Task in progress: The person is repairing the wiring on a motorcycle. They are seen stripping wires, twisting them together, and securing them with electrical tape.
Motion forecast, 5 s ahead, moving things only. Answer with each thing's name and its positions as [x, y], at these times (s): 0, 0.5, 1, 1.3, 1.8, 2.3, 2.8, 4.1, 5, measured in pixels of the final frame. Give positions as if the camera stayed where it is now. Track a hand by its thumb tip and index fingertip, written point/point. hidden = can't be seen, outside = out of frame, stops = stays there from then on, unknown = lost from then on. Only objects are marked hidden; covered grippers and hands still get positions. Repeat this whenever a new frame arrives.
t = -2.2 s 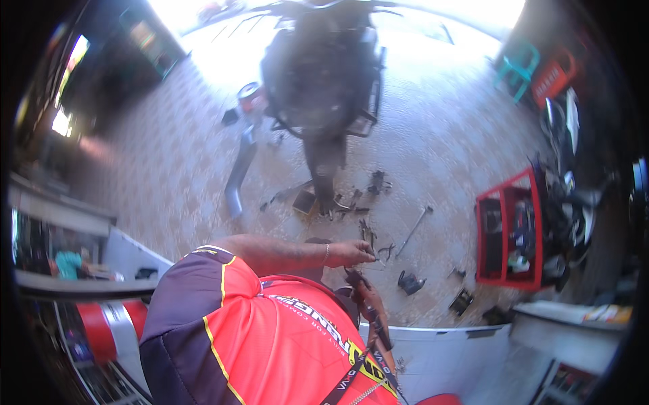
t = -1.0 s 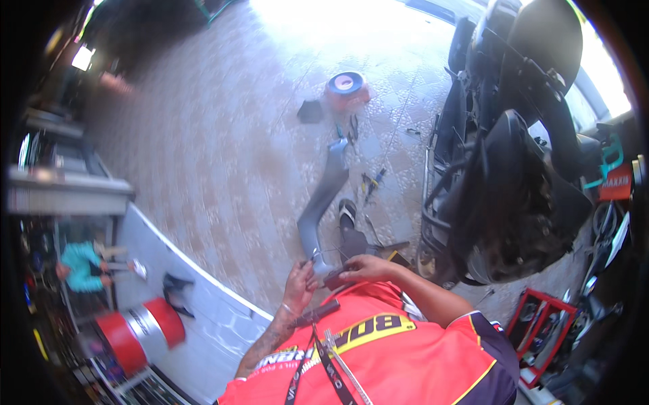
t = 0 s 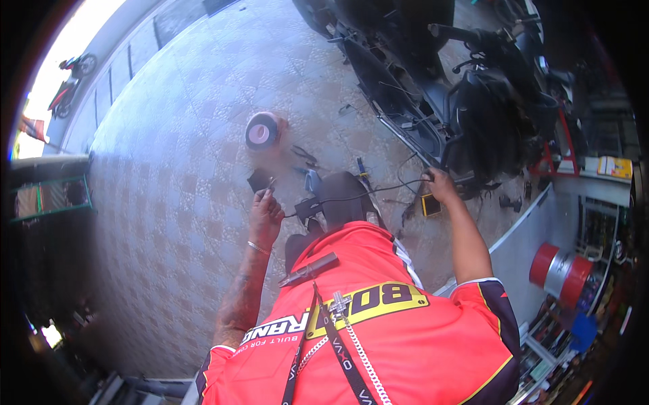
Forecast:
black cable with small module and stripped leads: [355, 196] [357, 181] [354, 102] [370, 75] [376, 88] [379, 81] [366, 110] [368, 91] [369, 79]
left hand: [268, 192]/[268, 192] [248, 145]/[249, 145] [286, 39]/[288, 41] [332, 21]/[331, 23] [380, 37]/[378, 38] [387, 32]/[385, 33] [374, 57]/[373, 57] [359, 78]/[358, 79] [367, 71]/[367, 72]
right hand: [424, 178]/[427, 173] [461, 218]/[462, 218] [410, 167]/[409, 171] [416, 141]/[417, 141] [389, 158]/[393, 156] [382, 137]/[378, 146] [377, 155]/[374, 164] [327, 164]/[327, 168] [346, 89]/[352, 84]

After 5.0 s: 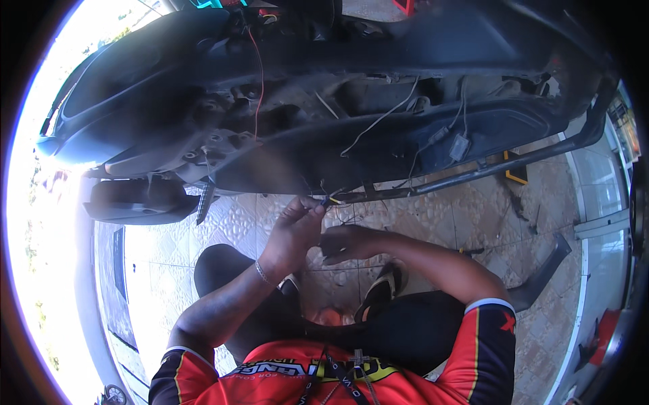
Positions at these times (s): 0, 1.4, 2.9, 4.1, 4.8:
black cable with small module and stripped leads: [333, 208] [360, 122] [424, 119] [426, 115] [407, 111]
left hand: [317, 209]/[318, 211] [296, 118]/[298, 112] [276, 116]/[275, 108] [287, 117]/[285, 112] [299, 118]/[300, 116]
right hand: [330, 262]/[322, 238] [420, 133]/[420, 117] [531, 114]/[531, 108] [538, 97]/[537, 95] [527, 95]/[526, 90]

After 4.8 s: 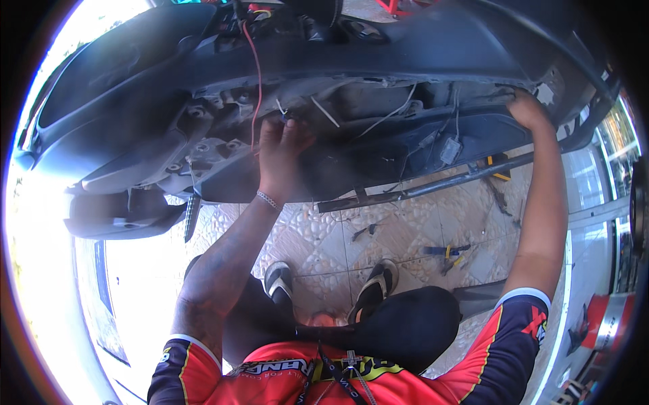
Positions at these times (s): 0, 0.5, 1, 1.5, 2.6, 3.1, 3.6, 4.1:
black cable with small module and stripped leads: [401, 114] [358, 135] [335, 135] [332, 130] [325, 146] [332, 153] [342, 164] [342, 167]
left hand: [290, 123]/[290, 121] [295, 124]/[295, 120] [300, 121]/[299, 123] [302, 121]/[300, 124] [321, 153]/[317, 150] [329, 157]/[324, 151] [339, 163]/[337, 157] [338, 166]/[336, 169]
right hand: [517, 99]/[515, 94] [468, 133]/[484, 113] [354, 143]/[367, 129] [357, 124]/[363, 107] [324, 146]/[334, 144] [344, 138]/[342, 138] [357, 146]/[352, 148] [354, 161]/[360, 151]

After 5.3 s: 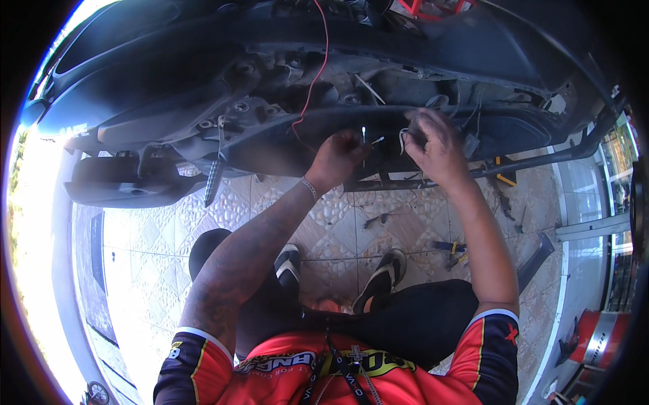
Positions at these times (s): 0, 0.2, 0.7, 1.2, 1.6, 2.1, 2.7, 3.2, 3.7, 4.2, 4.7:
black cable with small module and stripped leads: [369, 148] [369, 148] [370, 146] [368, 145] [372, 144] [382, 156] [371, 152] [378, 157] [379, 158] [373, 157] [374, 153]
thin grey wire: [414, 126] [422, 128] [432, 132] [431, 130] [434, 125] [429, 133] [419, 133] [424, 134] [426, 138] [423, 136] [436, 132]
left hand: [367, 148]/[363, 151] [368, 147]/[364, 150] [367, 146]/[363, 149] [365, 145]/[361, 149] [371, 143]/[370, 147] [386, 154]/[385, 152] [375, 153]/[371, 151] [382, 157]/[376, 154] [385, 159]/[378, 155] [378, 155]/[374, 154] [381, 152]/[376, 150]
right hand: [408, 131]/[416, 126] [399, 132]/[402, 125] [414, 157]/[397, 132] [398, 139]/[392, 130] [403, 144]/[404, 143] [395, 159]/[394, 157] [400, 158]/[406, 147] [395, 151]/[393, 164] [398, 154]/[393, 164] [385, 166]/[384, 158] [402, 147]/[403, 144]

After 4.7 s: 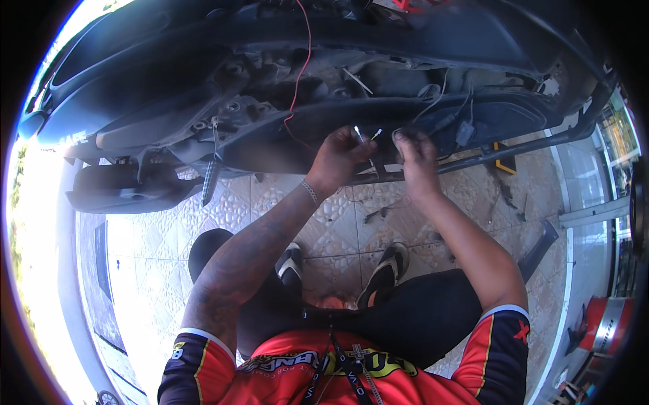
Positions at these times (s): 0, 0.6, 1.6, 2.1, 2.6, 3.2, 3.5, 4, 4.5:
black cable with small module and stripped leads: [367, 145] [367, 144] [373, 150] [373, 150] [374, 151] [376, 153] [377, 154] stops
thin grey wire: [421, 114] [431, 120] [444, 126] [444, 125] [446, 125] stops
left hand: [373, 144]/[368, 142] [373, 144]/[367, 141] [377, 151]/[372, 148] [379, 152]/[373, 149] [379, 153]/[375, 151] [380, 157]/[374, 154] [380, 158]/[373, 156] [382, 162]/[376, 159] [384, 163]/[379, 160]
right hand: [394, 138]/[395, 135] [392, 136]/[392, 133] [391, 144]/[392, 139] [391, 145]/[393, 138] [393, 146]/[394, 140] [395, 148]/[397, 141] [394, 152]/[396, 145] [396, 153]/[397, 147] [396, 157]/[392, 146]

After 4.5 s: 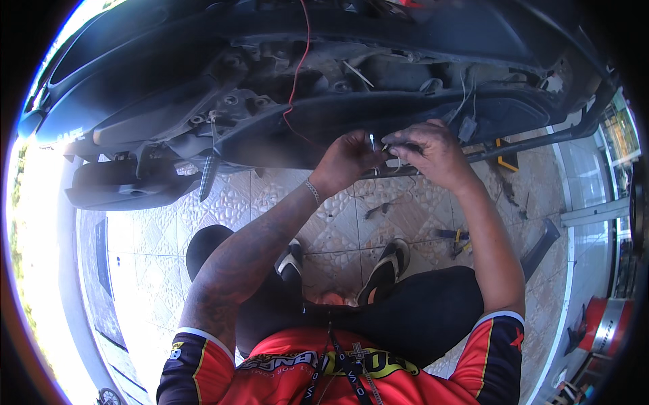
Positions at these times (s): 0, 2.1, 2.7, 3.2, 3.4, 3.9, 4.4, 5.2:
thin grey wire: [453, 118] [417, 112] [419, 108] [417, 101] [422, 104] [427, 103] [427, 100] [415, 102]
left hand: [385, 158]/[379, 155] [394, 145]/[392, 147] [386, 146]/[383, 147] [376, 150]/[375, 150] [373, 147]/[371, 148] [378, 150]/[378, 149] [371, 151]/[370, 151] [372, 150]/[371, 152]
right hand: [397, 151]/[393, 140] [410, 147]/[414, 140] [412, 160]/[407, 148] [390, 142]/[398, 151] [395, 147]/[405, 143] [391, 143]/[396, 143] [384, 158]/[389, 143] [384, 159]/[389, 145]

